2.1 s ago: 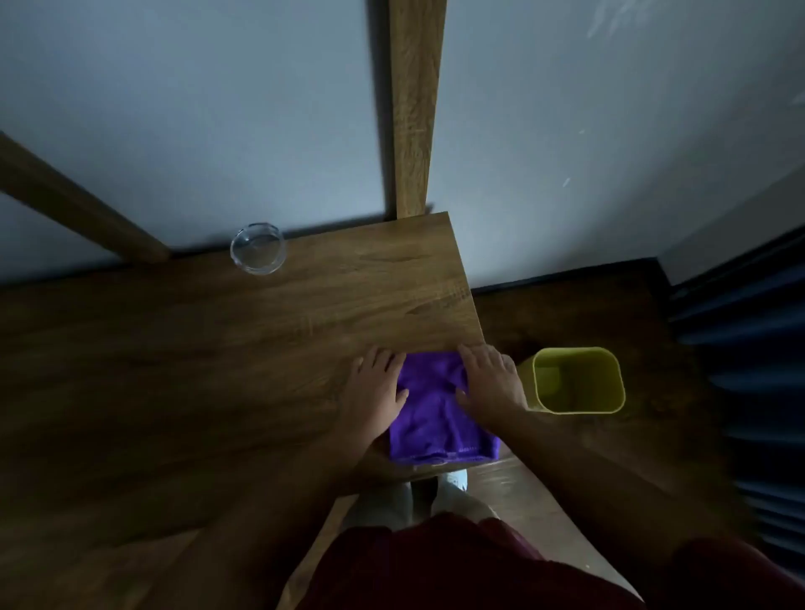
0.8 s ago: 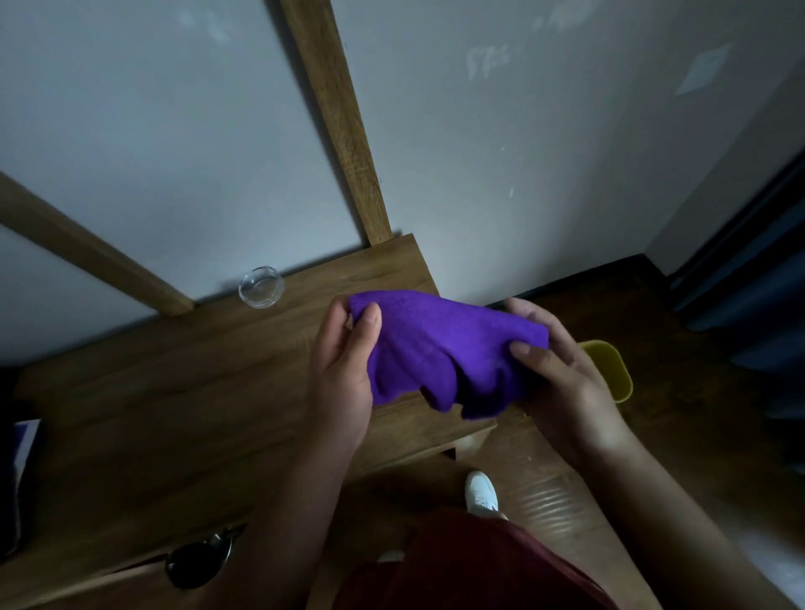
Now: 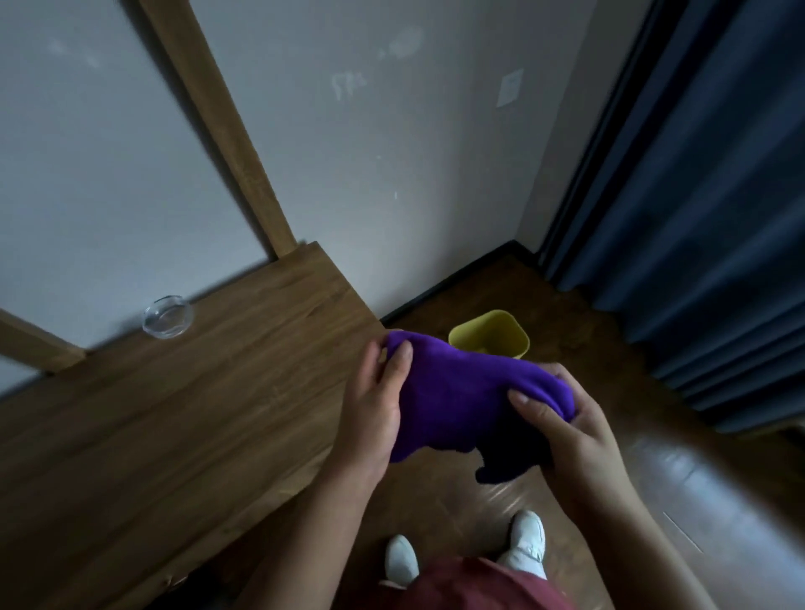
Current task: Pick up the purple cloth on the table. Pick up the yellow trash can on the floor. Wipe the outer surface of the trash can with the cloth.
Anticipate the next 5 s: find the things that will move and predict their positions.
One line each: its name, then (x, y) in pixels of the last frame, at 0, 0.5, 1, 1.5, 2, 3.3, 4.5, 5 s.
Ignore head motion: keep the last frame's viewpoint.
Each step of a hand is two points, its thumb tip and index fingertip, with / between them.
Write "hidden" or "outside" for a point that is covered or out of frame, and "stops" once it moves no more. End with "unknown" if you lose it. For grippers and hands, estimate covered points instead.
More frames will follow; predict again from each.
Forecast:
purple cloth: (472, 400) (722, 400) (730, 356) (644, 319) (583, 377) (554, 399) (567, 399) (533, 369)
yellow trash can: (489, 338) (489, 338) (489, 338) (489, 338) (489, 338) (493, 353) (511, 380) (514, 383)
left hand: (411, 344)/(421, 342) (659, 348)/(667, 331) (702, 313)/(692, 311) (618, 297)/(617, 296) (568, 363)/(571, 360) (499, 375)/(506, 361) stops
right hand: (514, 399)/(513, 382) (773, 389)/(770, 374) (750, 364)/(751, 336) (663, 323)/(670, 315) (593, 382)/(596, 375) (554, 393)/(552, 386) (570, 386)/(570, 383) (528, 362)/(528, 363)

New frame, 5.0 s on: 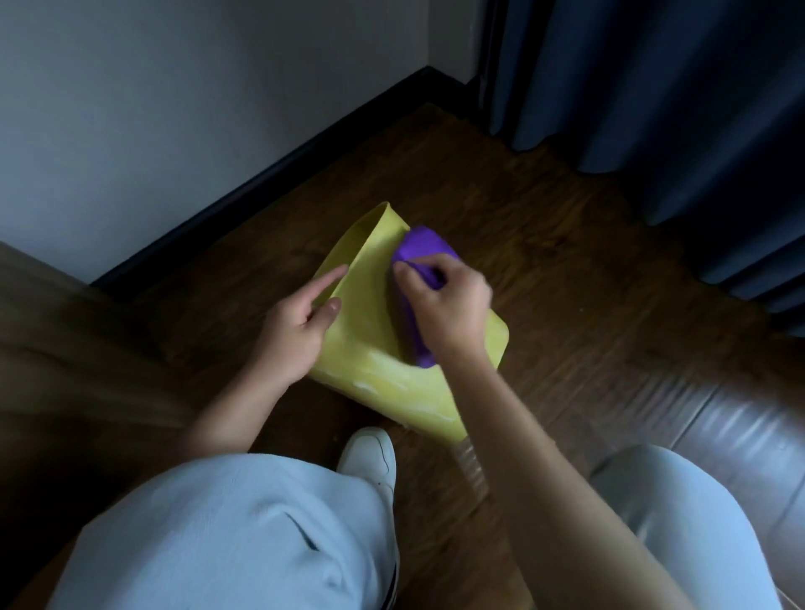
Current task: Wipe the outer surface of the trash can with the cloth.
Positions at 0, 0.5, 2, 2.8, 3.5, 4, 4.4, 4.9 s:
purple cloth: (420, 283) (413, 287) (501, 333) (475, 314) (380, 305) (516, 358) (382, 314) (514, 374)
yellow trash can: (396, 330) (392, 322) (398, 316) (398, 310) (412, 306) (409, 306) (418, 300) (411, 305)
left hand: (336, 301)/(347, 268) (326, 301)/(332, 270) (326, 315)/(326, 281) (328, 310)/(329, 282) (327, 307)/(322, 276) (332, 306)/(329, 277) stops
right hand: (401, 262)/(407, 267) (403, 282)/(404, 261) (499, 332)/(516, 313) (458, 340)/(475, 317) (360, 347)/(369, 309) (513, 363)/(531, 342) (381, 354)/(385, 316) (512, 389)/(524, 367)

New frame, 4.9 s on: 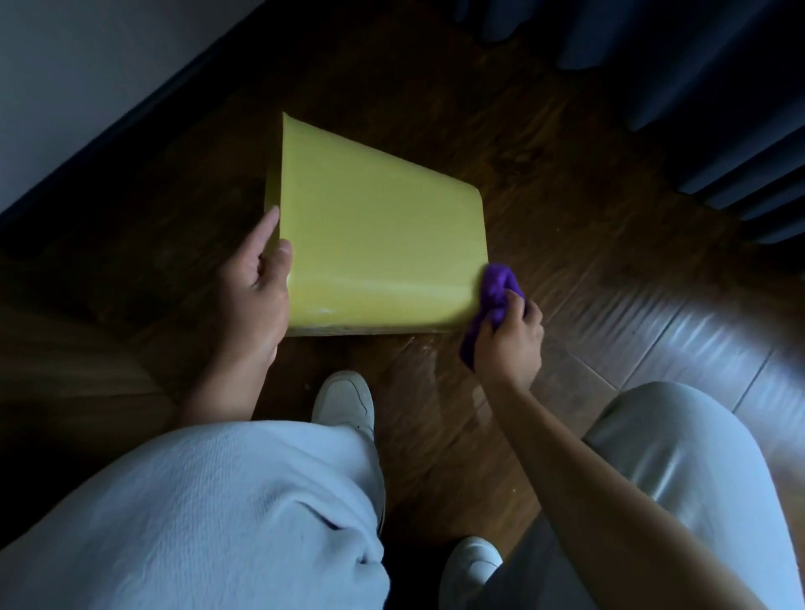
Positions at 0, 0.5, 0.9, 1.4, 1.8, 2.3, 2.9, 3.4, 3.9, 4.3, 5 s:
purple cloth: (492, 306) (508, 292) (524, 298) (536, 295) (536, 296) (550, 283) (483, 194) (488, 208) (361, 157) (450, 212) (535, 213)
yellow trash can: (375, 236) (375, 233) (392, 218) (394, 228) (410, 212) (416, 245) (397, 257) (409, 269) (413, 286) (415, 267) (407, 259)
left hand: (286, 245)/(275, 210) (307, 192)/(317, 155) (350, 269)/(343, 196) (401, 172)/(411, 108) (378, 250)/(394, 176) (347, 211)/(362, 152) (307, 219)/(315, 166) (297, 227)/(299, 183) (304, 232)/(305, 194) (303, 225)/(304, 189) (297, 194)/(306, 158)
right hand: (490, 321)/(502, 297) (518, 287)/(536, 257) (537, 283)/(559, 253) (555, 276)/(566, 252) (561, 279)/(569, 259) (573, 264)/(574, 252) (494, 165)/(491, 152) (496, 167)/(495, 149) (364, 180)/(354, 125) (455, 225)/(454, 195) (538, 215)/(554, 181)

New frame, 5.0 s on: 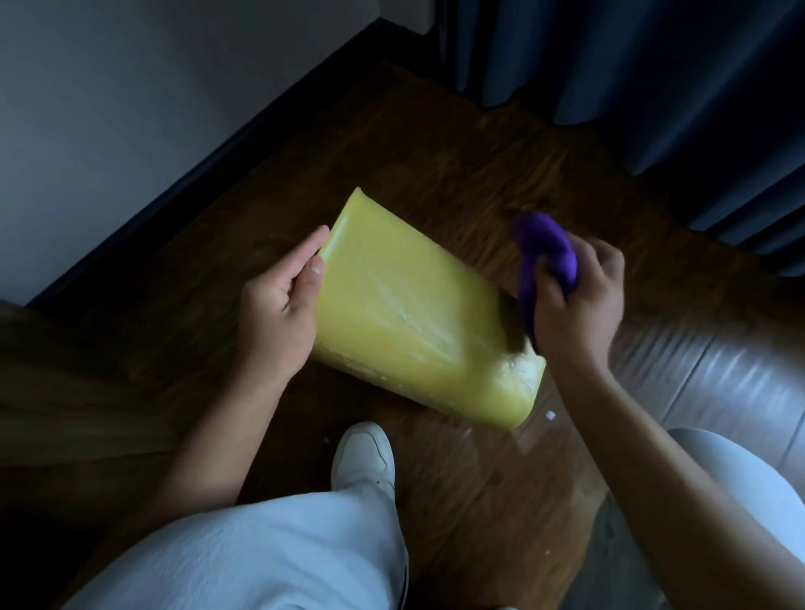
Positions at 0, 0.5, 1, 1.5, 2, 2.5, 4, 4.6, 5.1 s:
purple cloth: (541, 264) (418, 274) (542, 284) (436, 276) (561, 305) (513, 378) (531, 334) (567, 311) (579, 312)
yellow trash can: (419, 314) (407, 310) (416, 312) (398, 291) (399, 297) (388, 299) (395, 268) (427, 276) (410, 271)
left hand: (315, 261)/(323, 229) (291, 279)/(294, 250) (299, 270)/(304, 239) (288, 257)/(289, 228) (298, 266)/(283, 231) (277, 273)/(269, 242) (327, 197)/(313, 142) (393, 201)/(396, 145) (439, 218)/(432, 142)
right hand: (544, 266)/(556, 233) (412, 315)/(413, 268) (546, 287)/(558, 256) (433, 327)/(435, 280) (573, 291)/(569, 263) (507, 373)/(516, 350) (531, 323)/(535, 277) (572, 299)/(589, 256) (585, 300)/(607, 254)

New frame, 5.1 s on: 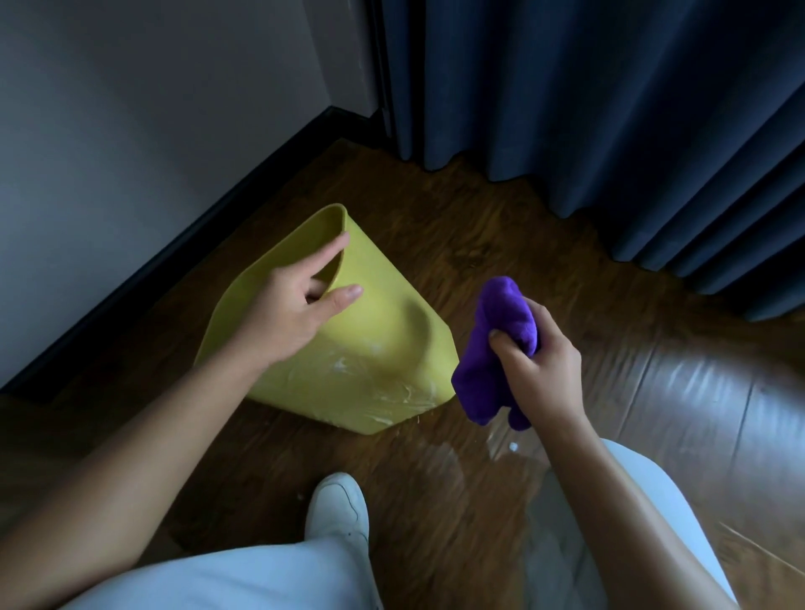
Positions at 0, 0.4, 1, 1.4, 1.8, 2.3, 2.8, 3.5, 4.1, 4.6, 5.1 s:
purple cloth: (494, 350) (502, 355) (499, 362) (491, 360) (481, 362) (372, 261) (415, 321) (392, 309) (459, 371) (391, 317) (409, 372)
yellow trash can: (340, 330) (337, 326) (328, 329) (346, 347) (342, 355) (348, 375) (338, 369) (346, 370) (348, 370) (355, 367) (357, 359)
left hand: (358, 284)/(348, 224) (321, 283)/(333, 240) (307, 320)/(319, 275) (325, 287)/(326, 236) (314, 320)/(325, 274) (309, 332)/(316, 292) (299, 331)/(304, 289) (308, 330)/(314, 288) (296, 332)/(299, 289) (311, 324)/(317, 295) (295, 325)/(306, 301)
right hand: (497, 338)/(510, 298) (506, 339)/(519, 299) (500, 344)/(510, 306) (498, 343)/(507, 307) (485, 341)/(489, 310) (372, 262)/(369, 249) (413, 329)/(422, 316) (389, 318)/(400, 283) (454, 377)/(466, 361) (387, 333)/(393, 296) (387, 423)/(400, 380)

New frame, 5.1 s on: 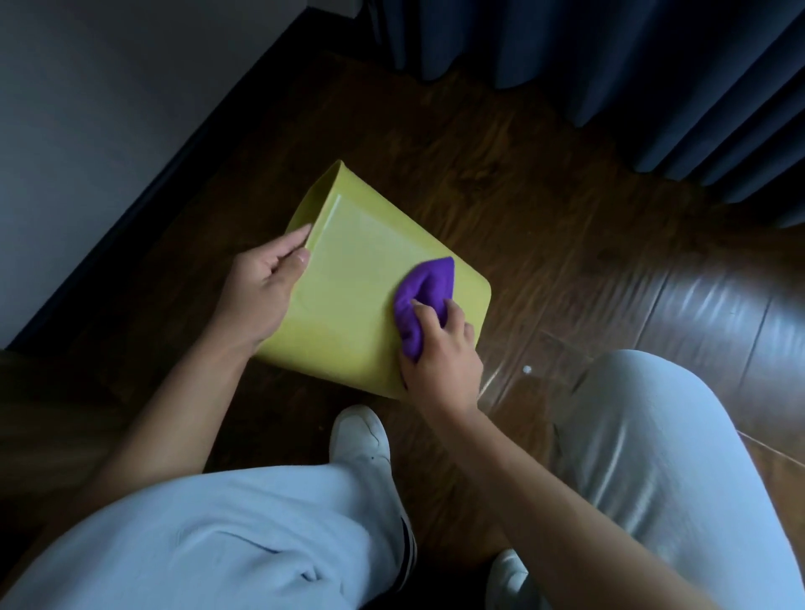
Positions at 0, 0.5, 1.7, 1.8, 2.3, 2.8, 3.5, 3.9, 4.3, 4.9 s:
purple cloth: (423, 299) (478, 383) (474, 370) (473, 327) (411, 255) (466, 347) (431, 231) (425, 208) (429, 226) (479, 232)
yellow trash can: (369, 287) (377, 294) (367, 266) (365, 260) (358, 248) (347, 229) (368, 282) (365, 284) (375, 278) (381, 271)
left hand: (299, 254)/(307, 227) (305, 287)/(302, 233) (318, 340)/(319, 302) (326, 330)/(326, 290) (331, 242)/(326, 207) (336, 249)/(332, 215) (321, 266)/(318, 234) (351, 270)/(355, 241) (374, 247)/(376, 227) (332, 203)/(330, 182)
right hand: (404, 351)/(414, 308) (483, 374)/(496, 353) (475, 366)/(489, 346) (471, 334)/(488, 302) (406, 268)/(413, 220) (468, 334)/(470, 319) (436, 230)/(434, 177) (452, 227)/(413, 179) (460, 259)/(415, 219) (486, 234)/(468, 202)

